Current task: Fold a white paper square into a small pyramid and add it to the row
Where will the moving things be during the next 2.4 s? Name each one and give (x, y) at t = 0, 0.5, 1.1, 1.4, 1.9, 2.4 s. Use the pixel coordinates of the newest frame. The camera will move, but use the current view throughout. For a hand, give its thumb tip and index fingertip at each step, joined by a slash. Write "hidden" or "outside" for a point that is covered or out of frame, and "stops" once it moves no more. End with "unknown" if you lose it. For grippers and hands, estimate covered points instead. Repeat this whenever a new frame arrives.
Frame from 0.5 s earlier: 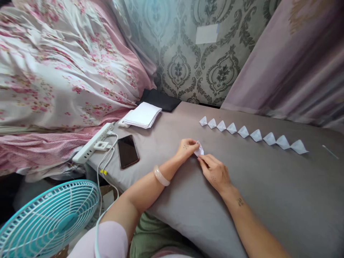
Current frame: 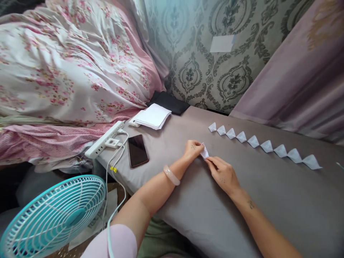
folded white paper pyramid: (205, 152) (195, 137) (204, 124) stops
left hand: (203, 146)/(204, 148) (193, 129)/(193, 136) (190, 133)/(191, 135) (192, 133)/(192, 136) (194, 136)/(193, 138) (164, 152)/(148, 142)
right hand: (208, 161)/(204, 160) (198, 144)/(195, 144) (205, 131)/(200, 130) (206, 131)/(200, 128) (203, 150)/(201, 145) (206, 169)/(203, 162)

